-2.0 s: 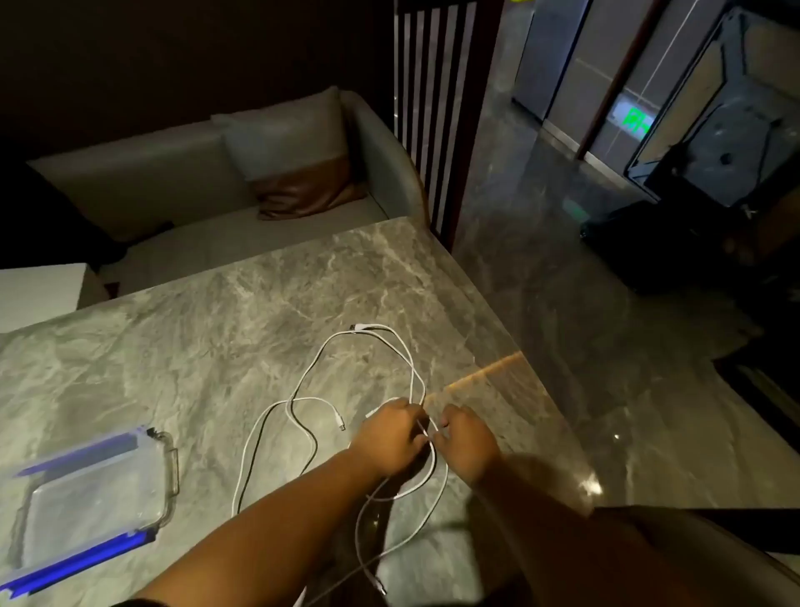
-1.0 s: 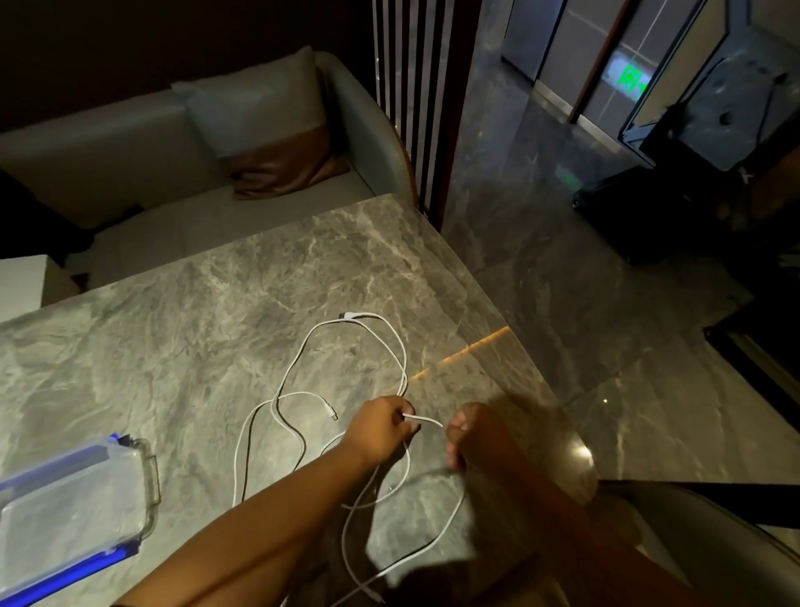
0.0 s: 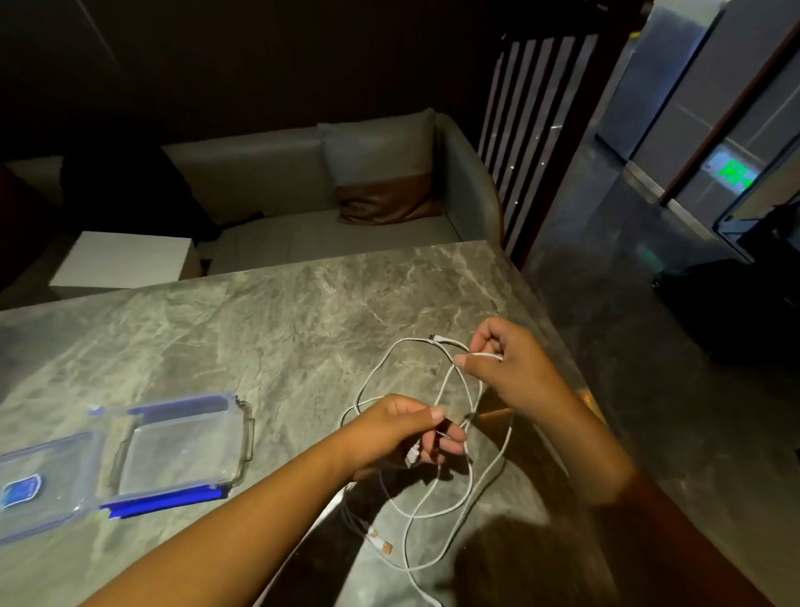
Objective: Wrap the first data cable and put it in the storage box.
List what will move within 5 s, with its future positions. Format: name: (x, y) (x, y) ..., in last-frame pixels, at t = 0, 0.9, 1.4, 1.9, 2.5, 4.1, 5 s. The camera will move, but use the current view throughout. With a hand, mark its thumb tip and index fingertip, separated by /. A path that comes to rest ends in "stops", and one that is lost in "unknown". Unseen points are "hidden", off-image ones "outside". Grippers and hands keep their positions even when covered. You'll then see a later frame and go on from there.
white USB data cable: (448, 382) (168, 370) (96, 391) (97, 405) (62, 464) (100, 433) (113, 424)
left hand: (447, 410)/(450, 444) (196, 451)/(260, 400) (83, 473)/(164, 428) (45, 415)/(122, 336) (75, 413)/(150, 343) (135, 513)/(216, 474) (70, 383)/(123, 328)
right hand: (455, 359)/(474, 357) (157, 280)/(183, 269) (122, 301)/(151, 300) (170, 419)/(146, 426) (45, 528)/(66, 540) (37, 320)/(45, 330) (158, 441)/(145, 474)

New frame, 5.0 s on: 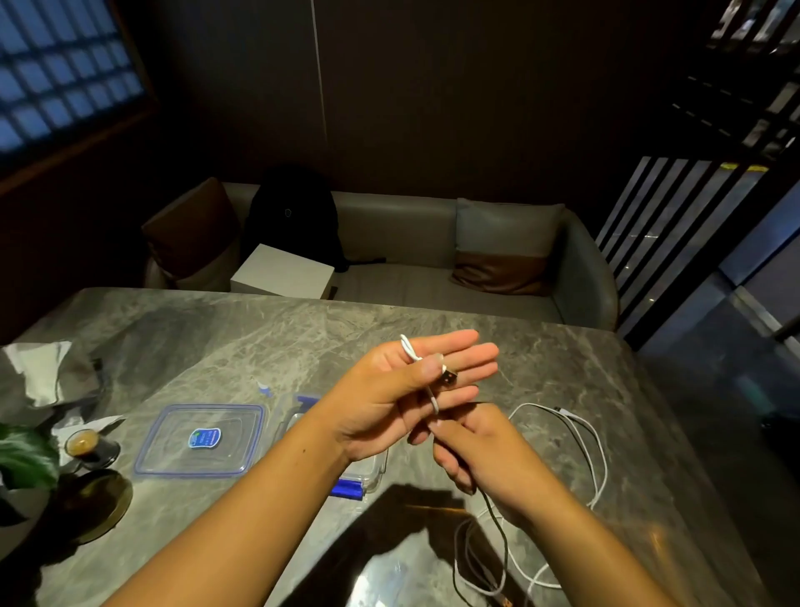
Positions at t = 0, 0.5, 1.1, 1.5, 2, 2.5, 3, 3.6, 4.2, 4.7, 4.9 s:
white USB data cable: (432, 400) (433, 423) (449, 430) (469, 412) (456, 399) (467, 412) (444, 397) (424, 398) (435, 418) (480, 429) (473, 424)
left hand: (447, 363)/(483, 336) (448, 382)/(476, 371) (469, 410)/(502, 409) (495, 418)/(510, 436) (481, 395)/(515, 390) (497, 414)/(546, 433) (463, 367)/(509, 359) (432, 369)/(459, 353) (447, 402)/(470, 393) (491, 440)/(523, 424) (493, 435)/(527, 421)
right hand: (428, 424)/(425, 446) (465, 427)/(474, 445) (484, 372)/(517, 370) (452, 358)/(486, 356) (487, 347)/(513, 352) (465, 359)/(483, 359) (450, 419)/(438, 420) (466, 429)/(465, 452) (530, 372)/(547, 382) (471, 313)/(486, 326) (456, 306)/(464, 319)

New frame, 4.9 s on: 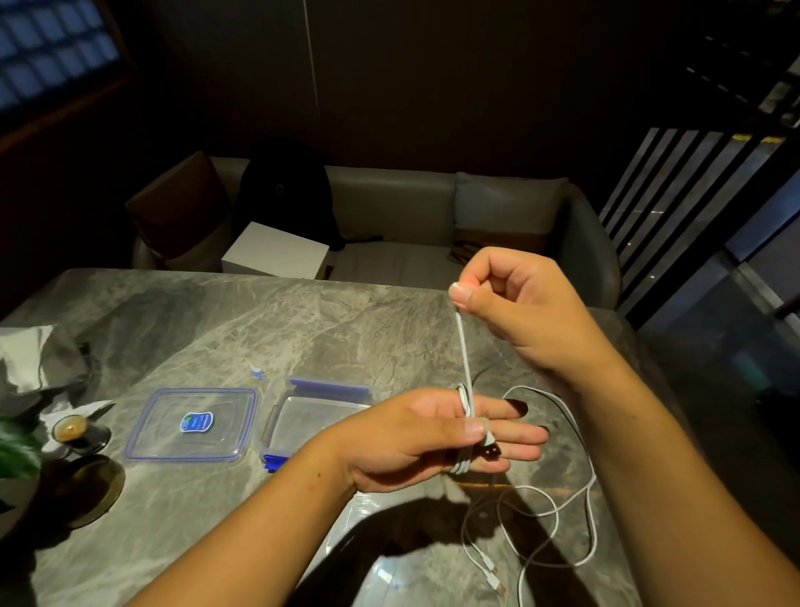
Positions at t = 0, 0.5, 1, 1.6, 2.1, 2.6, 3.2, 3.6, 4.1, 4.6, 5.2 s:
white USB data cable: (468, 415) (464, 409) (429, 377) (410, 369) (424, 388) (460, 402) (449, 400) (435, 376) (426, 371) (431, 383) (453, 408)
left hand: (488, 426)/(525, 411) (487, 425)/(535, 402) (447, 375)/(493, 342) (419, 375)/(452, 337) (432, 404)/(470, 367) (472, 433)/(511, 407) (462, 412)/(512, 388) (451, 369)/(494, 347) (438, 365)/(468, 341) (444, 381)/(470, 358) (463, 422)/(496, 410)
right hand: (449, 289)/(458, 303) (476, 300)/(489, 315) (478, 352)/(496, 334) (448, 427)/(454, 448) (498, 383)/(496, 397) (447, 342)/(452, 349) (450, 341)/(452, 353) (444, 374)/(431, 380) (442, 426)/(433, 438) (490, 400)/(485, 423) (466, 368)/(473, 391)

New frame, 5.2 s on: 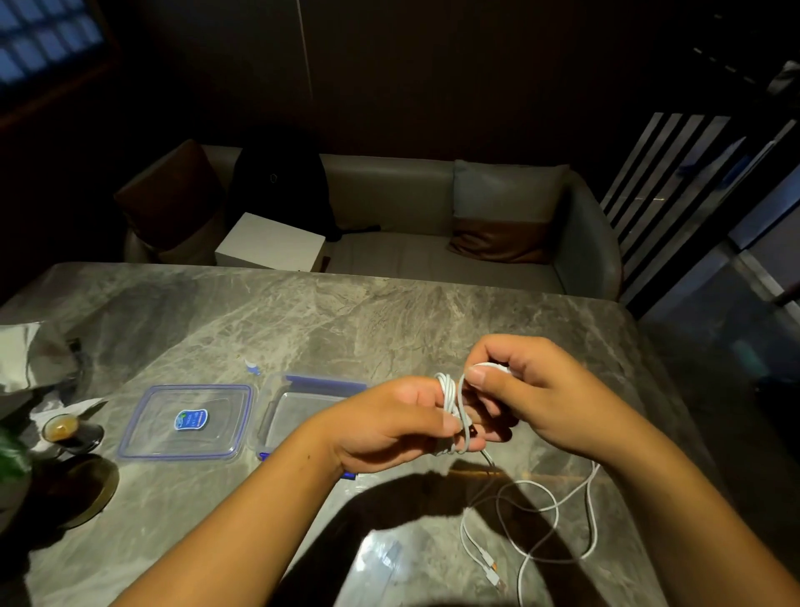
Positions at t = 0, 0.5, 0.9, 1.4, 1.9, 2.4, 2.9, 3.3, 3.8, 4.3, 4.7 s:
white USB data cable: (452, 411) (452, 411) (446, 405) (447, 407) (440, 407) (441, 413) (451, 413) (452, 414) (461, 422) (463, 428) (446, 404)
left hand: (462, 425)/(498, 412) (471, 427)/(501, 427) (459, 429)/(505, 399) (465, 428)/(516, 409) (464, 407)/(494, 401) (453, 368)/(500, 398) (447, 371)/(472, 396) (444, 370)/(459, 388) (454, 394)/(459, 406) (451, 402)/(458, 410) (435, 384)/(435, 395)
right hand: (466, 369)/(473, 394) (440, 367)/(451, 386) (455, 351)/(440, 365) (457, 376)/(433, 376) (470, 364)/(425, 372) (451, 402)/(435, 388) (462, 379)/(452, 395) (467, 379)/(454, 396) (468, 381)/(461, 396) (487, 357)/(480, 367) (468, 390)/(456, 378)

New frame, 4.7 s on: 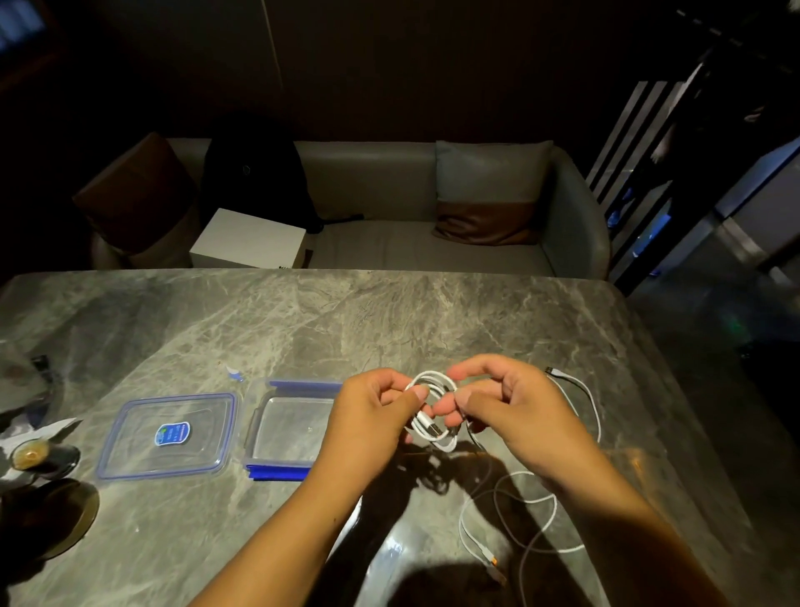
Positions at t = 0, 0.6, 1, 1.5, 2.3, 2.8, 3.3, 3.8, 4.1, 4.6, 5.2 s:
white USB data cable: (434, 411) (433, 409) (442, 420) (438, 420) (443, 421) (430, 427) (425, 422) (427, 428) (429, 430) (427, 428) (428, 419)
left hand: (422, 389)/(423, 400) (420, 388)/(426, 394) (429, 400)/(436, 402) (420, 401)/(428, 402) (431, 410)/(431, 410) (419, 409)/(418, 412) (409, 406)/(407, 412) (422, 414)/(418, 423) (420, 415)/(420, 416) (416, 412)/(413, 414) (417, 405)/(414, 408)
right hand: (457, 395)/(444, 383) (437, 398)/(441, 393) (440, 411)/(451, 400) (445, 398)/(434, 413) (455, 385)/(451, 393) (479, 367)/(477, 379) (450, 417)/(428, 401) (425, 407)/(426, 409) (428, 419)/(438, 414) (437, 405)/(428, 430) (455, 397)/(440, 409)

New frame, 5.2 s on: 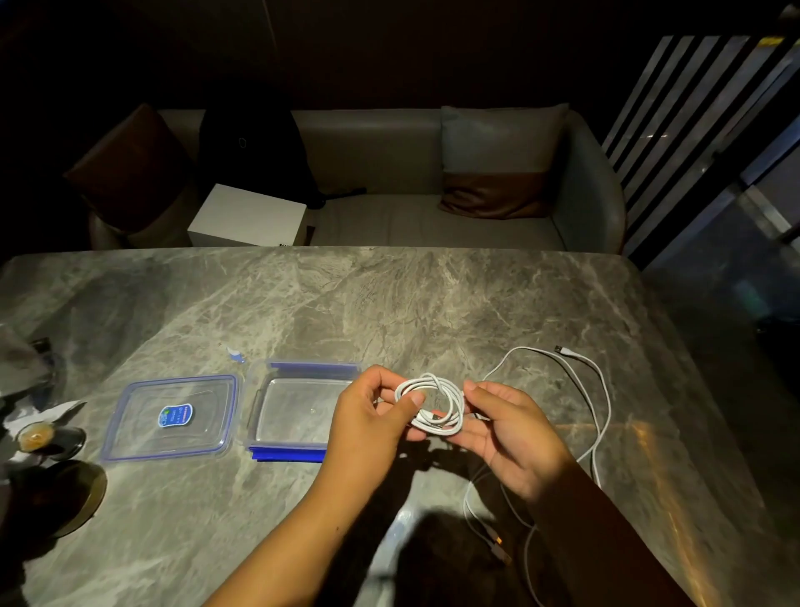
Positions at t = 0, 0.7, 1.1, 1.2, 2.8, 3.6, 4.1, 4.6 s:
white USB data cable: (430, 404) (421, 398) (418, 407) (419, 409) (290, 388) (277, 393) stops
left hand: (418, 391)/(415, 394) (416, 389)/(405, 393) (409, 400)/(415, 388) (405, 402)/(413, 392) (286, 392)/(287, 397) (279, 402)/(282, 401) stops
right hand: (459, 382)/(444, 393) (442, 381)/(441, 375) (431, 399)/(427, 395) (433, 400)/(430, 400) (298, 385)/(303, 391) (287, 396)/(291, 398) (291, 398)/(292, 398) (299, 401)/(293, 392)

